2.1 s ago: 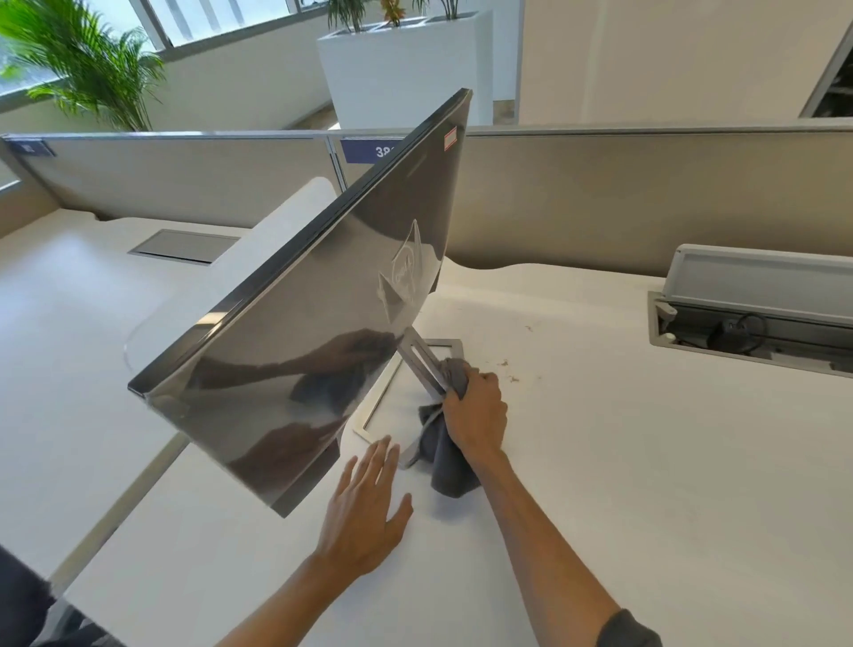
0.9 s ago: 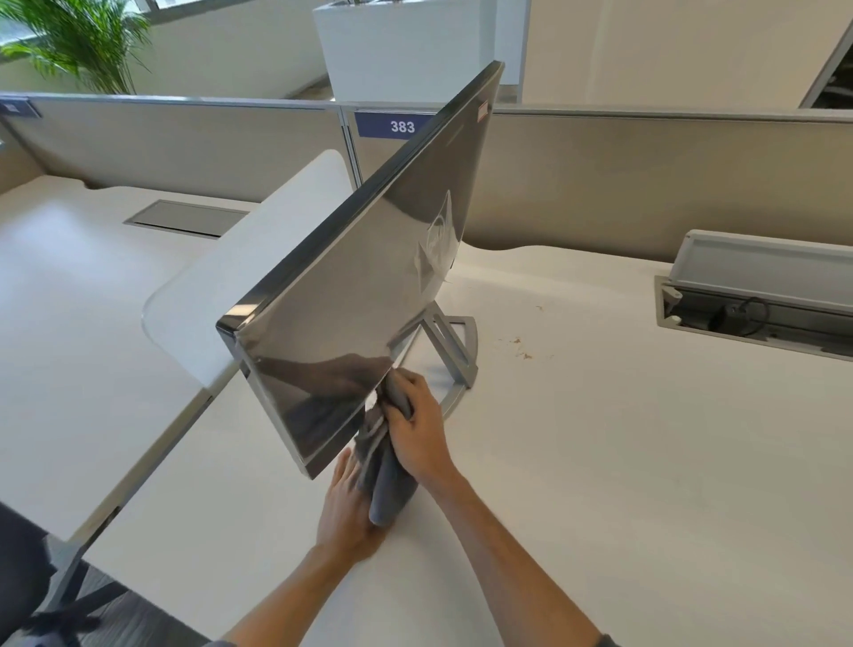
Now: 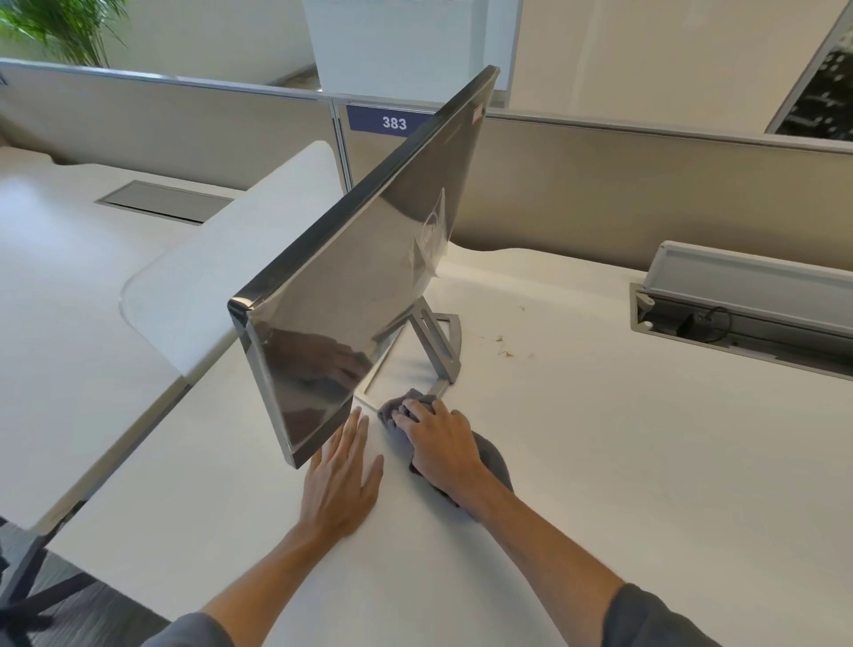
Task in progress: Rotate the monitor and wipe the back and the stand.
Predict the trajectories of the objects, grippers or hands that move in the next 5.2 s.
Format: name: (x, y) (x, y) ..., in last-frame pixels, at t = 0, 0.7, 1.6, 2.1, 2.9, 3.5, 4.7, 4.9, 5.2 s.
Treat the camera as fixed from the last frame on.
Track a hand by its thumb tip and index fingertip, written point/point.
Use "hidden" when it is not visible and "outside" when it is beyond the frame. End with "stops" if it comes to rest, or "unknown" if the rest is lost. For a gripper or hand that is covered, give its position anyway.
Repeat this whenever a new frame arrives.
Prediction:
grey cleaning cloth: (446, 451) (467, 445) (498, 381) (486, 351) (497, 413) (515, 401) (518, 402) (518, 409) (522, 418)
left hand: (377, 453)/(361, 414) (395, 441)/(374, 398) (440, 439)/(421, 391) stops
right hand: (410, 442)/(398, 415) (447, 421)/(430, 399) (460, 344)/(451, 344) (468, 329)/(460, 323) (461, 366)/(445, 341) (466, 364)/(441, 347) (457, 371)/(441, 350) (464, 375)/(452, 362) (472, 378)/(449, 347)

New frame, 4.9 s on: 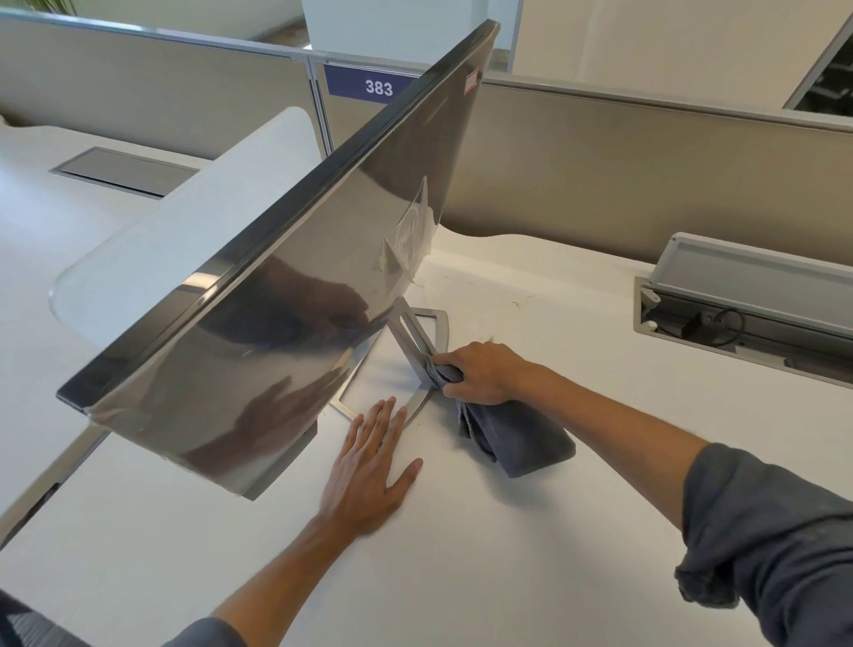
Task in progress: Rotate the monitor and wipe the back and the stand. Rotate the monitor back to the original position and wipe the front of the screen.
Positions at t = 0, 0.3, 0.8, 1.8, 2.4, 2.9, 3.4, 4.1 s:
grey cleaning cloth: (507, 423) (511, 434) (502, 431) (466, 448) (607, 493) (713, 514) (764, 537) (788, 594)
left hand: (419, 457)/(401, 402) (419, 457)/(402, 403) (419, 457)/(401, 401) (411, 484)/(392, 423) (610, 555)/(609, 503) (721, 598)/(705, 525) (657, 550)/(634, 490) (661, 515)/(648, 442)
right hand: (448, 385)/(437, 368) (457, 388)/(433, 352) (447, 388)/(426, 356) (470, 391)/(478, 356) (619, 458)/(583, 436) (715, 477)/(685, 456) (714, 484)/(737, 438) (670, 478)/(711, 433)

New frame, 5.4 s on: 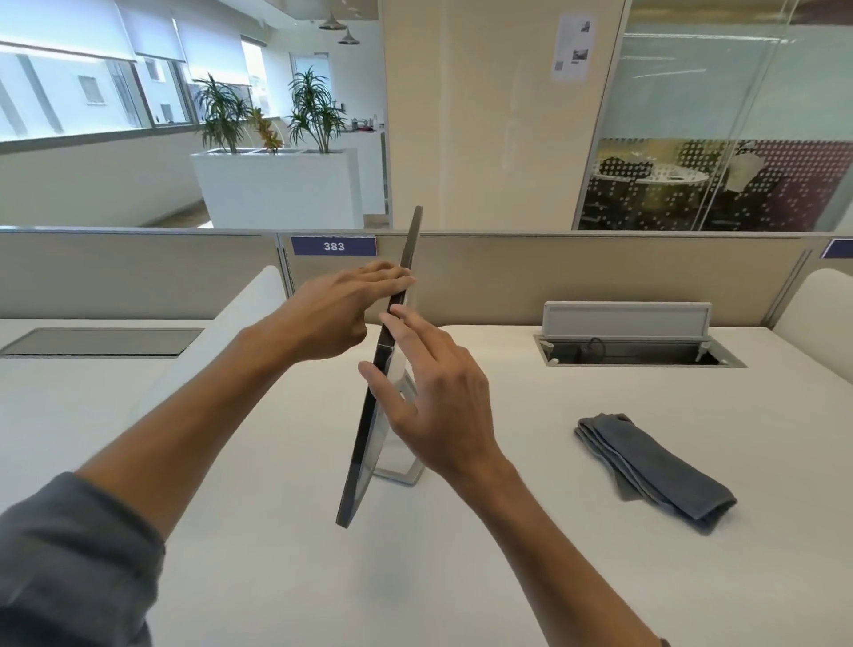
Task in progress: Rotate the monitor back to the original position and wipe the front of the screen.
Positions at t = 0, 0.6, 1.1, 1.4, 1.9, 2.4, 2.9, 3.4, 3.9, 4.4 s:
black Dell monitor with silver stand: (380, 367) (404, 364) (451, 345) (459, 336) (459, 322) (461, 323) (459, 321) (463, 319) (451, 309) (446, 300)
left hand: (353, 307)/(414, 268) (384, 293)/(435, 256) (422, 281)/(466, 245) (442, 275)/(482, 237) (461, 274)/(495, 233) (447, 296)/(463, 248) (394, 416)/(404, 400) (403, 431)/(406, 424) (408, 423)/(402, 422) (414, 417)/(410, 418)
right hand: (366, 359)/(387, 310) (430, 348)/(439, 299) (529, 326)/(529, 285) (574, 310)/(572, 276) (617, 279)/(610, 268) (609, 300)/(619, 289) (457, 417)/(458, 411) (460, 444)/(462, 442) (464, 430)/(463, 430) (474, 415)/(471, 414)

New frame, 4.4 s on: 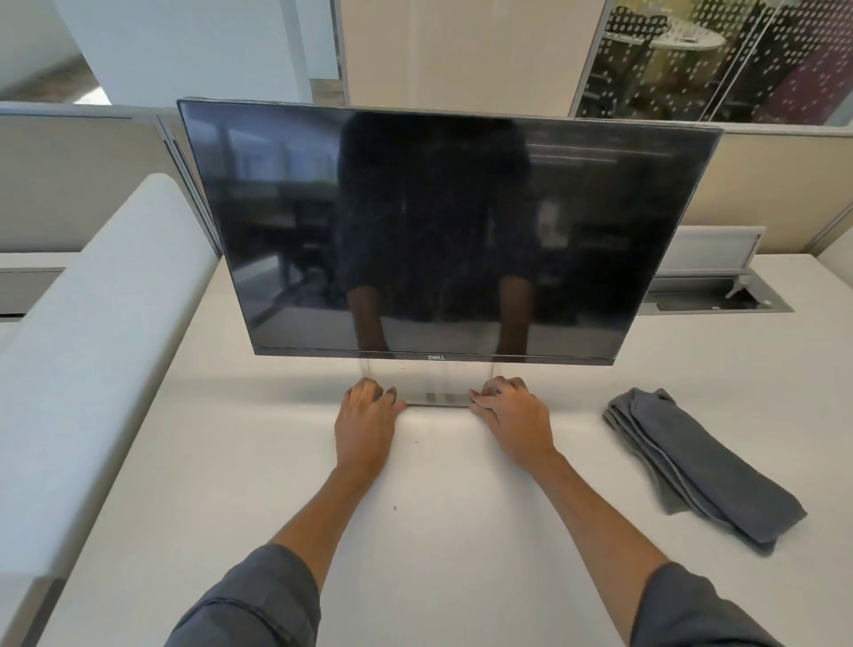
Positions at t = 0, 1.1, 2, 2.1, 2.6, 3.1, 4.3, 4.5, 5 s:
grey cleaning cloth: (704, 467) (704, 467) (711, 464) (713, 464) (637, 464) (496, 488) (281, 193) (308, 222) (277, 231)
left hand: (396, 405)/(390, 405) (401, 395)/(394, 389) (426, 464)/(421, 445) (429, 468)/(422, 450) (475, 467)/(460, 437) (475, 482)/(471, 434) (251, 378)/(260, 331) (254, 376)/(259, 329) (261, 378)/(255, 335)
right hand: (476, 401)/(471, 395) (478, 382)/(474, 379) (648, 446)/(652, 407) (654, 442)/(654, 404) (591, 404)/(594, 373) (470, 412)/(467, 395) (297, 205)/(269, 148) (294, 255)/(253, 215) (280, 240)/(232, 196)

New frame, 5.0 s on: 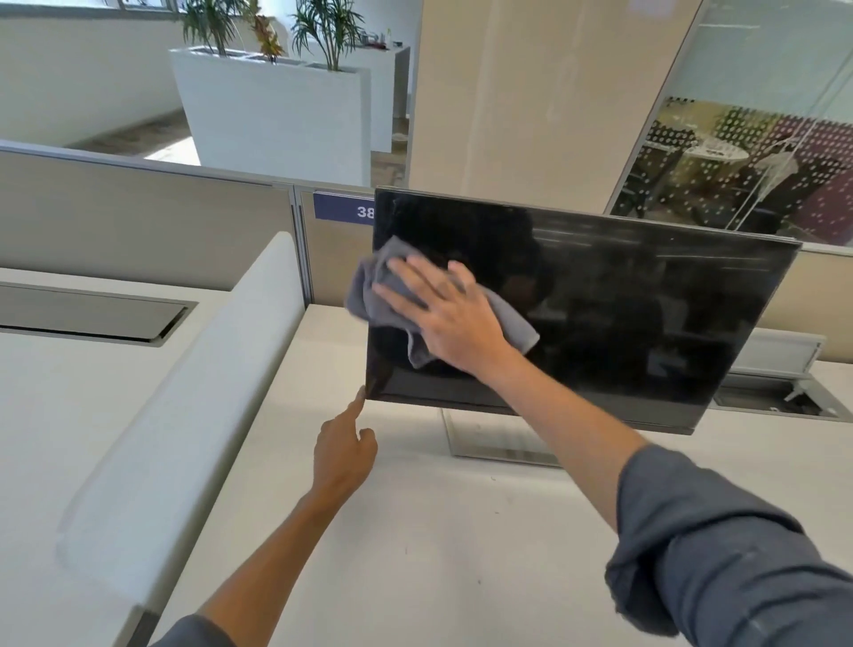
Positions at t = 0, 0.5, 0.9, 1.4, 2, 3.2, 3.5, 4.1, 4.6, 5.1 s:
grey cleaning cloth: (437, 304) (458, 251) (648, 287) (692, 287) (754, 299) (583, 382) (583, 305) (525, 269) (474, 328) (449, 386)
left hand: (362, 429)/(360, 386) (380, 424)/(359, 384) (413, 409)/(365, 357) (467, 283)/(438, 214) (515, 227)/(495, 201) (409, 328)/(376, 277) (398, 359)/(375, 305) (382, 394)/(365, 337) (373, 419)/(366, 360) (379, 433)/(368, 374)
right hand: (413, 307)/(385, 267) (425, 252)/(436, 198) (619, 273)/(654, 230) (627, 281)/(661, 233) (713, 294)/(762, 248) (542, 378)/(507, 351) (510, 316)/(497, 271) (463, 274)/(448, 218) (438, 328)/(396, 296) (408, 405)/(381, 367)

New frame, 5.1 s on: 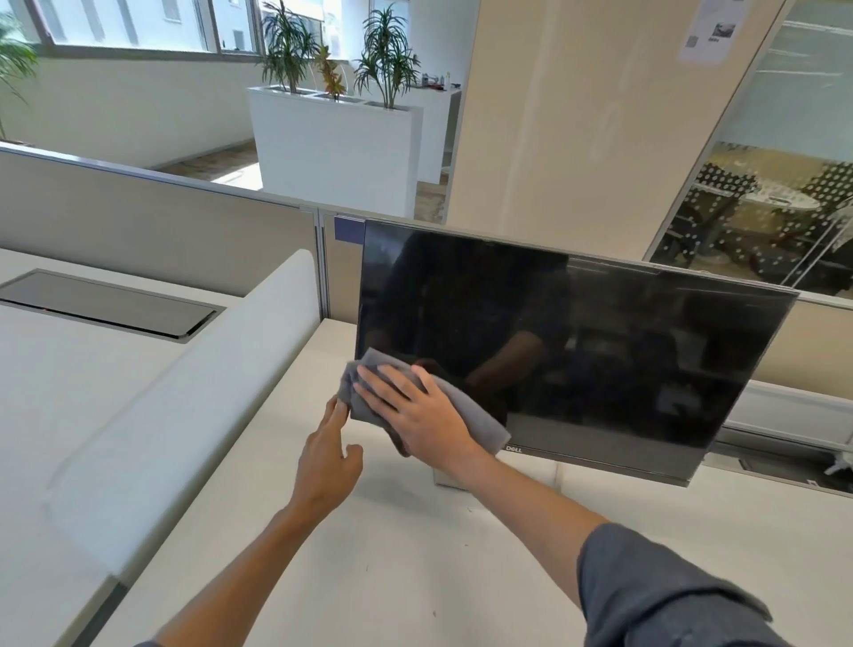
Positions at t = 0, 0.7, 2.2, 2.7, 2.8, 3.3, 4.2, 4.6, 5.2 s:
grey cleaning cloth: (420, 407) (455, 349) (735, 357) (482, 395) (432, 392) (466, 427) (585, 525) (490, 485) (454, 494)
left hand: (354, 446)/(351, 387) (362, 448)/(350, 392) (368, 445)/(351, 397) (360, 448)/(352, 395) (356, 448)/(353, 393) (367, 449)/(351, 396) (364, 478)/(347, 425) (353, 493)/(346, 448) (356, 453)/(349, 408)
right hand: (388, 422)/(364, 381) (447, 344)/(459, 297) (739, 340)/(799, 299) (445, 393)/(444, 349) (400, 394)/(398, 351) (450, 433)/(447, 387) (582, 488)/(601, 460) (471, 455)/(499, 434) (423, 471)/(456, 437)

